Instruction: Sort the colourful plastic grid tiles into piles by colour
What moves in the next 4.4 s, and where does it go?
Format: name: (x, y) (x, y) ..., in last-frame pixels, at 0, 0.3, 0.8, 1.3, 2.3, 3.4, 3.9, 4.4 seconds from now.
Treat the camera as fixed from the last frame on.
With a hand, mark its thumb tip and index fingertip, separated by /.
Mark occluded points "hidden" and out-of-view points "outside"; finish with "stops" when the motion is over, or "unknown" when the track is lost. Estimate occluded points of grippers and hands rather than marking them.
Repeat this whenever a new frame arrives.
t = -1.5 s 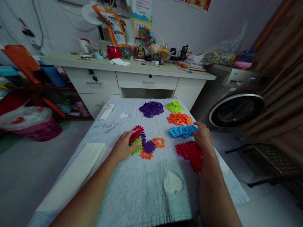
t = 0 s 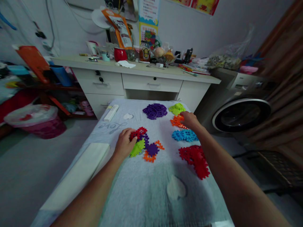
solid purple tile: (152, 149) (152, 149) (152, 149) (153, 149) (157, 117) hidden hidden hidden
red square grid tile: (142, 131) (142, 131) (142, 131) (142, 131) (142, 131) (146, 131) (149, 128) (159, 120)
right hand: (182, 121)/(179, 115) (182, 120)/(180, 116) (164, 133)/(161, 128) (158, 151)/(153, 145) (156, 113)/(159, 113) (148, 134)/(146, 127) (150, 133)/(148, 124) (162, 121)/(158, 116)

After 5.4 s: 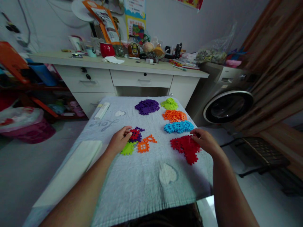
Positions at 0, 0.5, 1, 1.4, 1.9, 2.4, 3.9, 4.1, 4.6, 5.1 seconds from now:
red square grid tile: (134, 135) (135, 136) (140, 139) (146, 133) (177, 135) (190, 138) hidden hidden hidden hidden
orange triangular tile: (150, 139) (150, 139) (150, 139) (150, 139) (150, 139) (150, 139) (149, 140) (148, 137) (153, 125) (172, 111)
right hand: (192, 137)/(190, 135) (159, 138)/(156, 134) (138, 145)/(138, 134) (147, 135)/(146, 135) (176, 129)/(175, 131) (190, 133)/(188, 135) (152, 141)/(148, 136) (152, 140)/(148, 136) (155, 126)/(153, 123) (176, 110)/(174, 109)

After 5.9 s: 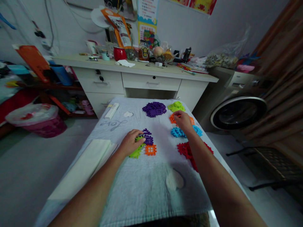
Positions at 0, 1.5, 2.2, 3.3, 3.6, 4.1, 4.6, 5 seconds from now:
orange square window tile: (151, 150) (151, 150) (151, 150) (153, 144) (154, 143) (171, 116) hidden hidden
purple square grid tile: (148, 141) (154, 112) (152, 111) hidden hidden hidden hidden hidden
left hand: (145, 139)/(144, 135) (148, 146)/(148, 133) (148, 145)/(147, 134) (145, 142)/(145, 133) (144, 140)/(144, 133) stops
right hand: (175, 117)/(172, 116) (156, 112)/(160, 111) (156, 109)/(156, 106) (154, 142)/(153, 141) (155, 139)/(155, 139) (172, 115)/(172, 114) unknown

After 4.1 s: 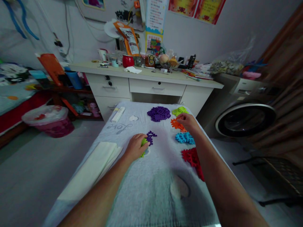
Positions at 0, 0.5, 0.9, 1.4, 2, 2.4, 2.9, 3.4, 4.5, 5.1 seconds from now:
purple grid tile: (150, 141) (150, 141) (150, 141) (150, 141) (151, 142) (154, 140) (155, 135) (156, 127) hidden hidden
left hand: (149, 142)/(149, 138) (149, 143)/(149, 139) (149, 143)/(149, 139) (142, 141)/(146, 137) (144, 143)/(149, 137) (144, 145)/(148, 138) (144, 145)/(148, 139) (144, 145)/(148, 140) (144, 144)/(147, 139) (149, 150)/(149, 139)

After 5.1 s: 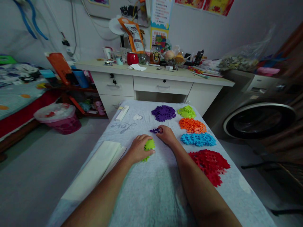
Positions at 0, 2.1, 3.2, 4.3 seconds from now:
lime green tile: (150, 144) (152, 144) (160, 126) (189, 110)
left hand: (153, 151)/(153, 140) (147, 141)/(150, 137) (144, 140)/(146, 137) (145, 140)/(147, 138)

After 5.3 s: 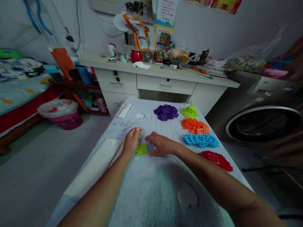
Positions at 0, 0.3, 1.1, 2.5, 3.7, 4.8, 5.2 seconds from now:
lime green tile: (142, 149) (142, 151) (191, 113) hidden hidden hidden hidden
left hand: (138, 129)/(142, 130) (137, 128)/(141, 129) (140, 128)/(144, 131) (155, 149)/(159, 144) (160, 157)/(162, 156) (162, 158)/(165, 145) (164, 162)/(164, 145)
right hand: (150, 156)/(144, 141) (142, 159)/(140, 147) (191, 114)/(194, 112) (154, 142)/(153, 143) (158, 155)/(160, 150) (214, 147)/(214, 146) (214, 155)/(218, 152)

